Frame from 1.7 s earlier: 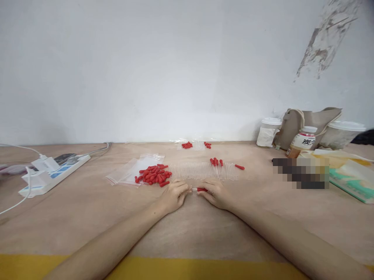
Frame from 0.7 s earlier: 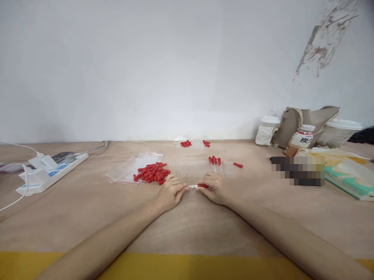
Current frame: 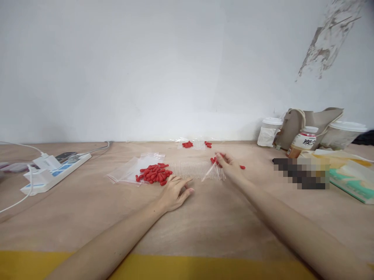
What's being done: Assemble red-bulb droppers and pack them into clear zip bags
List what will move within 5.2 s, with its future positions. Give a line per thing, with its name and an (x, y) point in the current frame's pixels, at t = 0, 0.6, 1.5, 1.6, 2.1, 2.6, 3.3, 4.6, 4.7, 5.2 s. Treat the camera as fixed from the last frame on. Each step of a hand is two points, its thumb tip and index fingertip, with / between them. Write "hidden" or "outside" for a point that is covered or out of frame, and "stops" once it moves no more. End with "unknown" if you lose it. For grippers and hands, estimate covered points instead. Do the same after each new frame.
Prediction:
glass dropper with red bulb: (211, 169) (220, 162) (224, 166) stops
red rubber bulb: (242, 167) (242, 167) (241, 159) (234, 156) (207, 176) (205, 179) (264, 169) (239, 158) (231, 158) (201, 181)
clear glass tube: hidden hidden hidden hidden (183, 172) (190, 180) stops
left hand: (192, 190)/(195, 180) (191, 189)/(193, 185) (180, 166)/(178, 167) (180, 166)/(177, 166) (182, 166)/(181, 167) (180, 181)/(188, 181) stops
right hand: (217, 156)/(215, 157) (214, 156)/(216, 156) (240, 161)/(244, 163) (233, 158)/(235, 159) (207, 178)/(203, 177) (203, 183)/(201, 182) (263, 166)/(261, 170) (239, 156)/(237, 158) (230, 159)/(228, 159) (199, 183)/(197, 182)

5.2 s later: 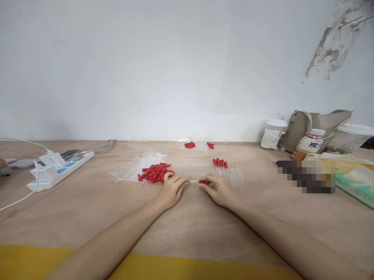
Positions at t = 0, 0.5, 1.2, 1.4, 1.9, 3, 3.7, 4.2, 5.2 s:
red rubber bulb: (203, 182) (204, 186) (203, 191) (203, 188) (225, 153) (226, 165) stops
clear glass tube: (192, 181) (194, 185) (194, 190) (193, 188) (217, 169) (227, 175) (227, 175) (227, 175) hidden
red rubber bulb: hidden hidden hidden hidden hidden hidden hidden (166, 176) (186, 185)
clear glass tube: hidden hidden hidden hidden hidden hidden (243, 174) (241, 173) (219, 170)
left hand: (183, 183)/(190, 182) (181, 186)/(194, 184) (185, 191)/(196, 191) (188, 189)/(197, 189) (193, 191)/(195, 184) (191, 191)/(187, 196) (166, 168)/(164, 170) (172, 181)/(169, 181) (189, 189)/(191, 185)
right hand: (201, 184)/(199, 183) (202, 188)/(200, 189) (201, 194)/(199, 195) (201, 190)/(198, 190) (220, 154)/(222, 148) (239, 169)/(242, 170) (241, 169)/(244, 170) (239, 169)/(240, 168) (217, 161)/(218, 165)

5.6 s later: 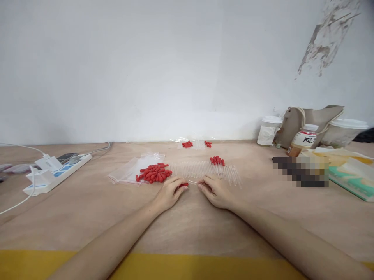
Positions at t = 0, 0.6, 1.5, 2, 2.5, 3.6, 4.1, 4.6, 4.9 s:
red rubber bulb: (184, 184) (185, 188) (185, 189) (185, 188) (221, 160) (225, 162) stops
clear glass tube: (194, 183) (194, 188) (193, 190) (194, 188) (222, 171) (226, 174) (226, 174) hidden hidden
clear glass tube: hidden hidden hidden hidden hidden hidden (240, 172) (198, 174) (199, 173)
left hand: (187, 186)/(188, 186) (187, 189)/(189, 191) (188, 191)/(189, 193) (186, 190)/(189, 186) (182, 186)/(185, 182) (180, 184)/(181, 182) (168, 181)/(164, 175) (168, 172)/(170, 170) (167, 170)/(170, 167)
right hand: (201, 186)/(198, 188) (200, 189)/(196, 192) (195, 190)/(194, 194) (202, 189)/(204, 193) (219, 162)/(218, 161) unknown

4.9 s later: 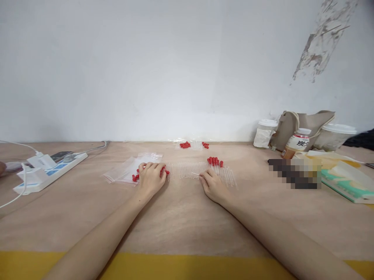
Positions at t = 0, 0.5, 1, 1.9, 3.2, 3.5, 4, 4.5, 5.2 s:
red rubber bulb: (167, 172) (186, 189) (183, 180) (186, 190) (221, 161) stops
clear glass tube: (196, 174) (202, 174) (193, 179) (194, 188) (223, 173) (222, 174) (224, 175) (224, 175) hidden
clear glass tube: hidden hidden hidden hidden hidden hidden (235, 176) (234, 176) (207, 172)
left hand: (164, 170)/(167, 167) (185, 191)/(185, 191) (182, 183)/(186, 182) (188, 191)/(189, 193) (182, 186)/(184, 178) (182, 186)/(184, 179) (182, 186)/(184, 181) (181, 186)/(183, 182) (169, 173)/(170, 171)
right hand: (203, 178)/(199, 178) (205, 177)/(202, 178) (201, 183)/(196, 182) (202, 188)/(199, 191) (219, 163)/(219, 161) (215, 164)/(217, 163) (237, 178)/(238, 176) (238, 178)/(238, 179) (215, 178)/(206, 174)

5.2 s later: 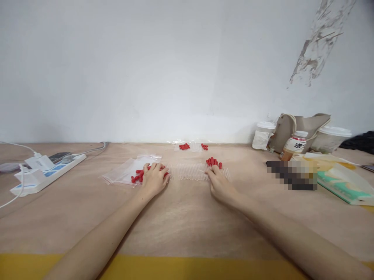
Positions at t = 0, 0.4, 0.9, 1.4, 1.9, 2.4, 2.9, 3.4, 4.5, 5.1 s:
red rubber bulb: (165, 174) (170, 170) (185, 190) (185, 184) (185, 186) (187, 192) (186, 196) (190, 184) (222, 165) (222, 165)
clear glass tube: (206, 173) (198, 180) (201, 183) (196, 186) (195, 187) (196, 192) (195, 196) (202, 185) (225, 176) (225, 176)
left hand: (168, 174)/(169, 172) (170, 173)/(175, 172) (189, 191)/(187, 186) (187, 186)/(189, 187) (188, 186)/(189, 192) (190, 193)/(191, 199) (191, 197)/(192, 199) (186, 191)/(191, 182) (186, 193)/(190, 190) (186, 193)/(190, 190)
right hand: (214, 180)/(205, 176) (208, 186)/(200, 184) (208, 185)/(203, 185) (203, 188)/(196, 186) (201, 190)/(195, 187) (202, 191)/(197, 193) (197, 195)/(194, 198) (209, 186)/(207, 187) (228, 169)/(230, 167) (231, 174)/(231, 166)

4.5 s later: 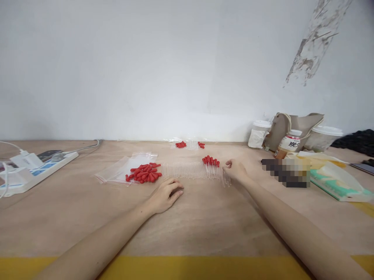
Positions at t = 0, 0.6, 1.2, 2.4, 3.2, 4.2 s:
red rubber bulb: hidden hidden hidden (162, 157) (181, 185) (183, 191)
clear glass tube: hidden hidden (230, 172) (195, 179) (190, 185) (191, 191)
left hand: (182, 192)/(185, 189) (181, 192)/(185, 189) (179, 188)/(180, 187) (163, 160)/(164, 160) (183, 187)/(186, 188) (185, 193)/(187, 194)
right hand: (224, 167)/(226, 165) (226, 172)/(227, 164) (229, 170)/(228, 170) (202, 183)/(197, 182) (196, 186)/(193, 188) (193, 190)/(192, 195)

